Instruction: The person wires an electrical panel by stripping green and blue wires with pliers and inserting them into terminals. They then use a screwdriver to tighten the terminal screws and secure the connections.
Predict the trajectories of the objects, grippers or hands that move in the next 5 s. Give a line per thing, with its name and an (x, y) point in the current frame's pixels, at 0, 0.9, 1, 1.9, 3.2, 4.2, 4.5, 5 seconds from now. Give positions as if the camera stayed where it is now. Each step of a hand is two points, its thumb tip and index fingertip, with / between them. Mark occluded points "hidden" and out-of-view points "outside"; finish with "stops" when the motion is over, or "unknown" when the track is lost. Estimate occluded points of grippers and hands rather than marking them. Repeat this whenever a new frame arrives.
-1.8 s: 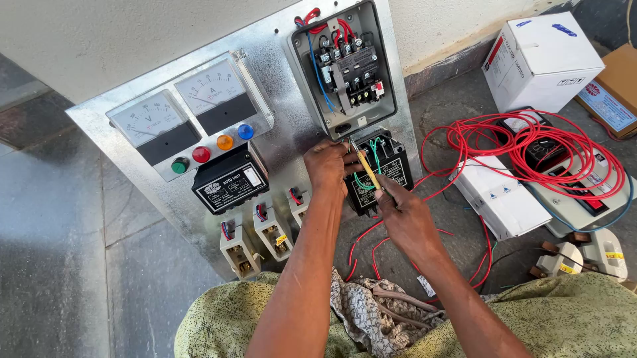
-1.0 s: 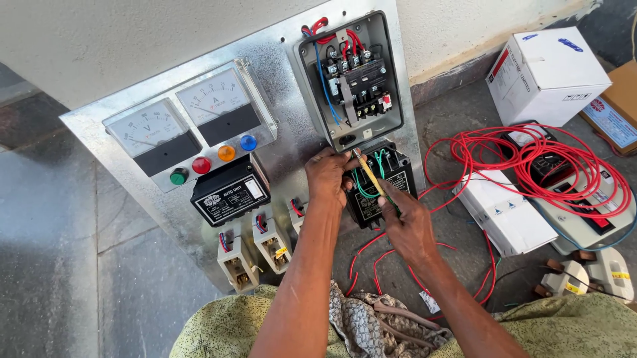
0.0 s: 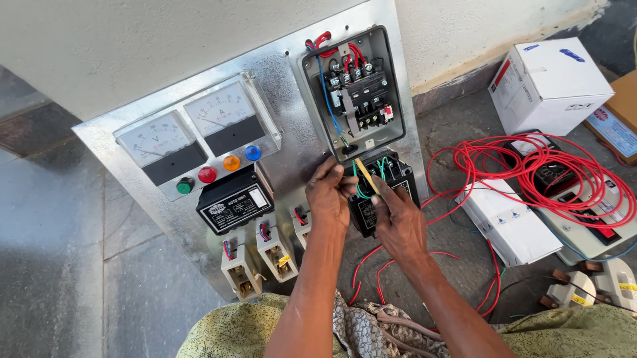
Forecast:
green-handled yellow screwdriver: (373, 186) (395, 245) (388, 259) (388, 268) stops
long green wire: (357, 185) (368, 194) (367, 194) hidden (346, 160) (342, 164) (331, 167) (342, 176)
left hand: (338, 166)/(338, 156) (348, 148)/(347, 136) (349, 147)/(349, 134) (354, 151)/(349, 139) (336, 170)/(334, 168) (338, 196)/(347, 183) (325, 205)/(331, 187) (348, 234)/(354, 218)
right hand: (375, 200)/(375, 176) (410, 262)/(412, 253) (405, 255)/(407, 239) (372, 184)/(381, 172) (375, 162)/(382, 157) (368, 162)/(385, 161) (372, 163)/(379, 160) (338, 182)/(341, 189)

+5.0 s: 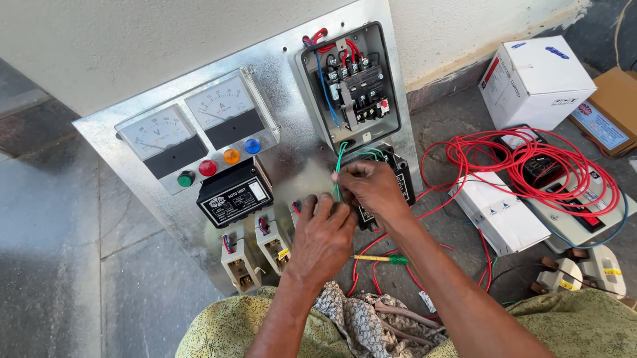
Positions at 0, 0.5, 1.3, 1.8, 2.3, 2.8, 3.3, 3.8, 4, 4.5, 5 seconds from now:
pink-handled pliers: (401, 318) (401, 318) (401, 318) (401, 318) (401, 318) (401, 318) (401, 318) (405, 295) (407, 285) (411, 258) (389, 267)
long green wire: (339, 169) (338, 178) (347, 158) (329, 142) (327, 106) (327, 109) (327, 103) stops
left hand: (345, 225)/(351, 210) (330, 197)/(342, 198) (333, 196)/(342, 187) (305, 147)/(315, 141) (315, 99)/(314, 95) (320, 92)/(318, 90) (317, 87)/(323, 86) (311, 85)/(320, 88) (310, 86)/(318, 88) (305, 90)/(318, 91) (302, 93)/(317, 88)
right hand: (335, 176)/(338, 183) (341, 175)/(338, 177) (354, 166)/(342, 160) (348, 160)/(350, 154) (354, 178)/(353, 173) (394, 242)/(394, 239) (387, 314)/(392, 298) (377, 308)/(383, 296) (386, 308)/(385, 293) (431, 253)/(414, 244) (382, 254)/(374, 246)

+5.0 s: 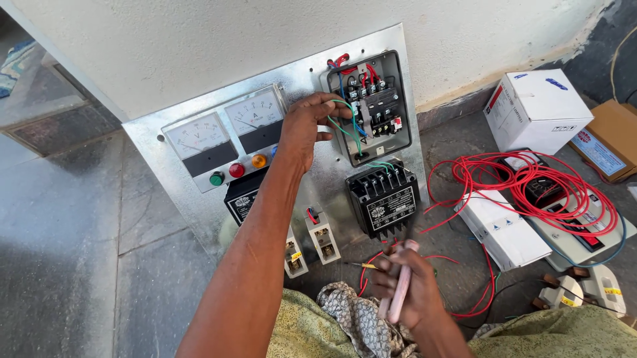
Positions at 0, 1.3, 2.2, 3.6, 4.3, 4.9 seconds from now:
pink-handled pliers: (402, 271) (349, 155) (349, 151) (356, 166) (398, 238) (413, 250)
long green wire: (351, 115) (343, 110) (340, 108) (337, 134) (360, 177) (362, 175)
left hand: (330, 105)/(343, 102) (333, 105)/(338, 102) (335, 106)/(339, 104) (321, 111)/(327, 114) (358, 204)/(363, 196) (366, 222)/(371, 215)
right hand: (395, 259)/(388, 252) (353, 189)/(332, 153) (335, 172)/(328, 159) (332, 184)/(336, 181) (389, 264)/(388, 248) (415, 273)/(426, 246)

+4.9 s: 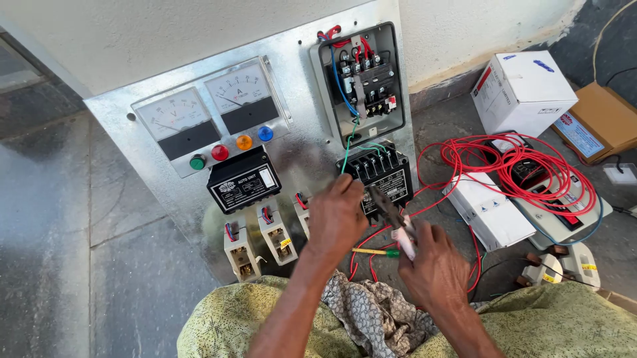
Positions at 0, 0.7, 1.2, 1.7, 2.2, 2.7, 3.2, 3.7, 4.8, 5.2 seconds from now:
pink-handled pliers: (398, 228) (398, 224) (393, 219) (390, 232) (394, 222) (393, 228) (393, 245) (386, 239) (408, 237) (418, 230)
long green wire: (346, 154) (350, 161) (349, 165) (349, 166) (352, 164) (353, 162) (353, 160) (349, 167) (349, 173) (345, 174)
left hand: (351, 201)/(356, 195) (370, 199)/(372, 202) (368, 199)/(372, 200) (367, 211)/(366, 203) (369, 197)/(368, 206) (370, 201)/(368, 200) (374, 205)/(377, 199) (352, 187)/(356, 185) (346, 195)/(353, 177) (343, 191)/(347, 175)
right hand: (399, 251)/(410, 224) (392, 251)/(391, 221) (391, 239)/(397, 215) (381, 259)/(380, 252) (400, 240)/(402, 201) (383, 254)/(386, 236) (402, 209)/(377, 222) (381, 185)/(379, 195) (415, 207)/(404, 216) (415, 232)/(404, 222)

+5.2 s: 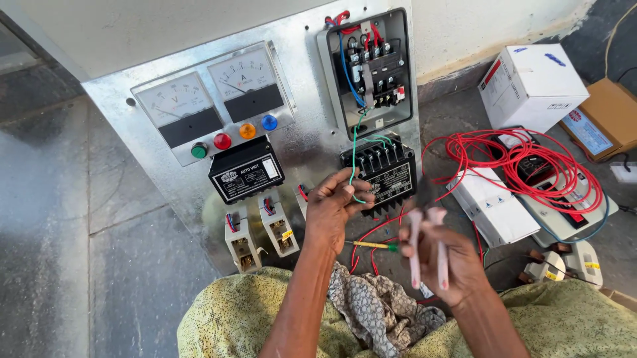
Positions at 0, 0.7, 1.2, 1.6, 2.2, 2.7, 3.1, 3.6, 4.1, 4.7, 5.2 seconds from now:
pink-handled pliers: (426, 227) (432, 186) (428, 184) (414, 169) (410, 181) (409, 179) (404, 171) (396, 197) (391, 186) (450, 269) (419, 267)
long green wire: (353, 167) (395, 164) (404, 177) (400, 184) (398, 184) (378, 182) (363, 180) (352, 181) (341, 182) (361, 183) (362, 152)
short green wire: hidden (389, 136) (404, 138) (364, 130) (364, 131) (364, 129) (362, 130) (359, 131) (365, 135) (372, 140) (350, 125)
left hand: (351, 184)/(355, 168) (378, 128)/(387, 119) (384, 145)/(400, 129) (388, 145)/(393, 142) (393, 150)/(395, 146) (391, 148)/(393, 147) (384, 150)/(386, 153) (385, 158)/(384, 160) (359, 138)/(352, 157) (372, 150)/(379, 151) (352, 127)/(359, 124)
right hand: (422, 229)/(411, 218) (428, 212)/(436, 169) (421, 206)/(436, 164) (415, 198)/(424, 152) (396, 203)/(395, 196) (398, 199)/(398, 190) (403, 188)/(409, 155) (386, 138)/(384, 145) (382, 118)/(390, 138) (381, 242)/(393, 242) (381, 121)/(387, 110)

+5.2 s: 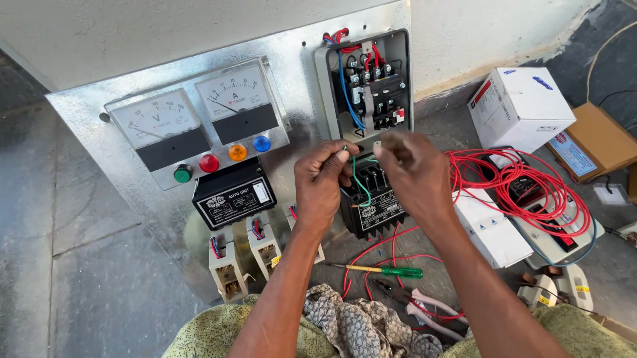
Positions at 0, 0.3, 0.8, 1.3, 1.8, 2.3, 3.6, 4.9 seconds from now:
short green wire: (345, 150) (342, 147) (361, 137) (361, 134) (365, 131) (361, 131) (359, 130) hidden
left hand: (347, 153)/(355, 149) (344, 151)/(352, 146) (356, 141)/(359, 137) (354, 135)/(356, 136) (357, 138)/(365, 119) (351, 133)/(358, 127) stops
right hand: (379, 149)/(385, 137) (363, 133)/(366, 127) (367, 139)/(364, 130) (366, 139)/(364, 130) (371, 137)/(371, 133) (368, 129)/(367, 141) (372, 136)/(367, 124) (367, 129)/(366, 141)

